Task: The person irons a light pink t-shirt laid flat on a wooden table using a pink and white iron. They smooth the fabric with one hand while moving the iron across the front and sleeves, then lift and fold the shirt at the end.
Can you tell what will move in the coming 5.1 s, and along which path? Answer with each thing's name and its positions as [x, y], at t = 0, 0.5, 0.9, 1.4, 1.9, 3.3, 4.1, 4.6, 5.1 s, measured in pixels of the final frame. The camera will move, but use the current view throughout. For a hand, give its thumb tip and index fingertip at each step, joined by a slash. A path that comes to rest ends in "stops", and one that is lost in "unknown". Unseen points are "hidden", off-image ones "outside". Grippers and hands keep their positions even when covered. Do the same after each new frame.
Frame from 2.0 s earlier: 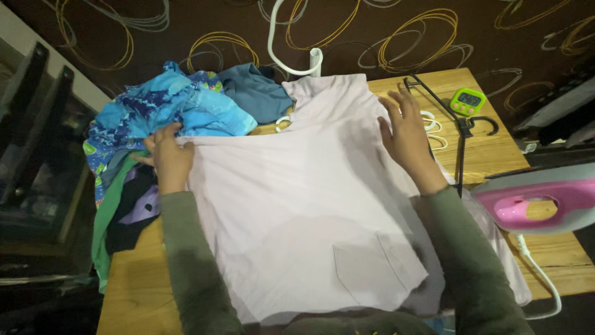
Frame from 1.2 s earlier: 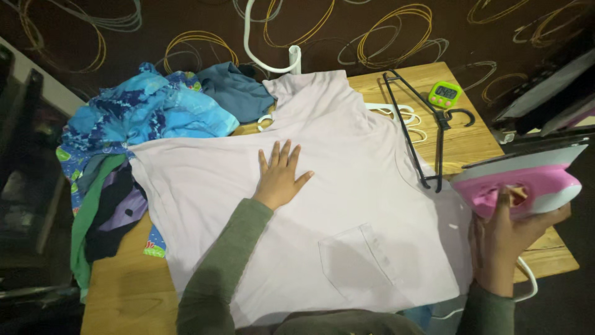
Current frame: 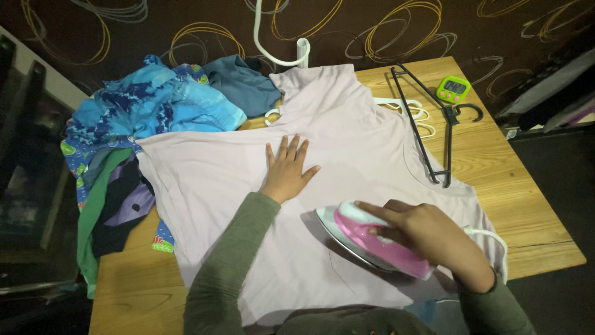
pink and white iron: [372, 240] [362, 221] [364, 206] [443, 249] [470, 244] [365, 218] [349, 172] [339, 149] [326, 126]
left hand: [318, 168]/[305, 141] [311, 162]/[302, 140] [306, 160]/[294, 139] [306, 161]/[294, 140] [306, 161]/[295, 139] [296, 154]/[291, 134] stops
right hand: [377, 236]/[353, 200] [353, 208]/[347, 180] [353, 188]/[352, 163] [439, 229]/[443, 203] [468, 227]/[477, 196] [359, 203]/[358, 171] [350, 161]/[351, 136] [342, 133]/[341, 111] [325, 101]/[325, 88]

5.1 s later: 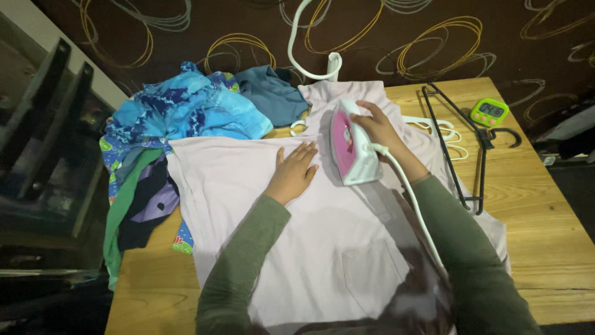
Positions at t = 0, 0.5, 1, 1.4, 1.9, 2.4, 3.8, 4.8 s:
pink and white iron: [352, 142] [360, 148] [393, 184] [388, 178] [382, 143] [382, 134] [383, 128] [361, 184]
right hand: [354, 117]/[355, 103] [359, 121]/[350, 107] [400, 160]/[396, 141] [392, 157]/[398, 138] [389, 118]/[400, 104] [384, 106]/[388, 94] [389, 134]/[407, 109] [358, 163]/[358, 144]

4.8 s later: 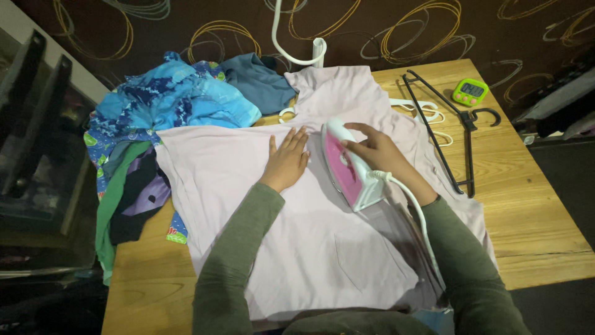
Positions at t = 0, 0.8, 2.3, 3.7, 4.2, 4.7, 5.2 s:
pink and white iron: [350, 166] [347, 166] [359, 178] [412, 217] [423, 235] [408, 203] [434, 222]
right hand: [346, 145]/[345, 127] [345, 143]/[340, 128] [356, 154]/[350, 136] [413, 192]/[409, 171] [426, 212]/[423, 189] [412, 180]/[411, 160] [443, 200]/[434, 178]

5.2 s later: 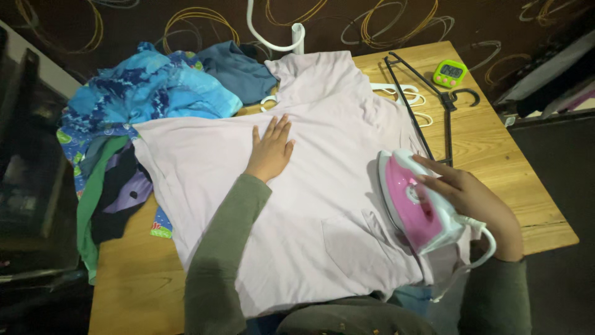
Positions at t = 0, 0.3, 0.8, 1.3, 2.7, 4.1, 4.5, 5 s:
pink and white iron: [416, 202] [416, 197] [404, 181] [404, 181] [403, 180] [419, 213] stops
right hand: [423, 180]/[415, 159] [424, 176]/[417, 158] [410, 156]/[407, 140] [410, 156]/[407, 140] [409, 153]/[406, 139] [425, 193]/[419, 172] [425, 191]/[419, 170] [423, 188]/[418, 168]

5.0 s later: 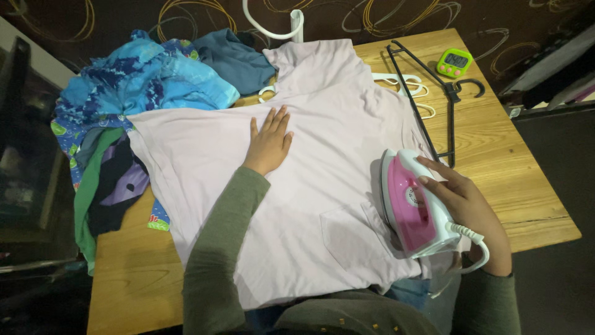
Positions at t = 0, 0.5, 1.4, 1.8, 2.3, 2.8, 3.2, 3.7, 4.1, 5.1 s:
pink and white iron: [416, 204] [413, 200] [409, 195] [409, 195] [409, 195] [409, 195] [409, 195] [393, 241] [368, 236] [403, 211]
right hand: [423, 182]/[419, 162] [420, 179]/[415, 158] [417, 170]/[414, 153] [417, 171]/[414, 153] [416, 171]/[413, 153] [416, 170]/[411, 152] [415, 171]/[411, 152] [396, 222]/[384, 211] [367, 231]/[361, 191] [405, 197]/[401, 165]

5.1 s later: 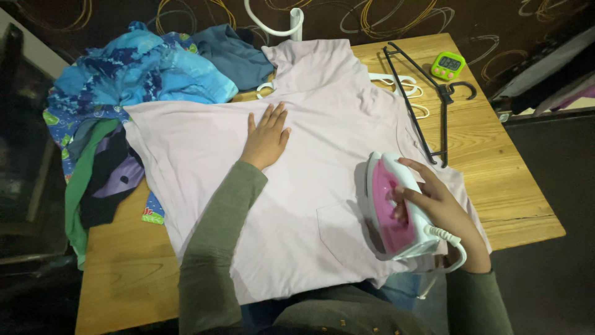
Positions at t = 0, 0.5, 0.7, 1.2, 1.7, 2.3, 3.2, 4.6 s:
pink and white iron: [398, 207] [436, 225] [434, 227] [355, 228] [435, 213] [382, 222] [437, 211] [346, 224]
right hand: [400, 192]/[396, 162] [444, 206]/[437, 178] [435, 212]/[435, 183] [351, 214]/[341, 186] [444, 193]/[439, 169] [382, 205]/[374, 177] [438, 196]/[434, 169] [341, 207]/[329, 180]

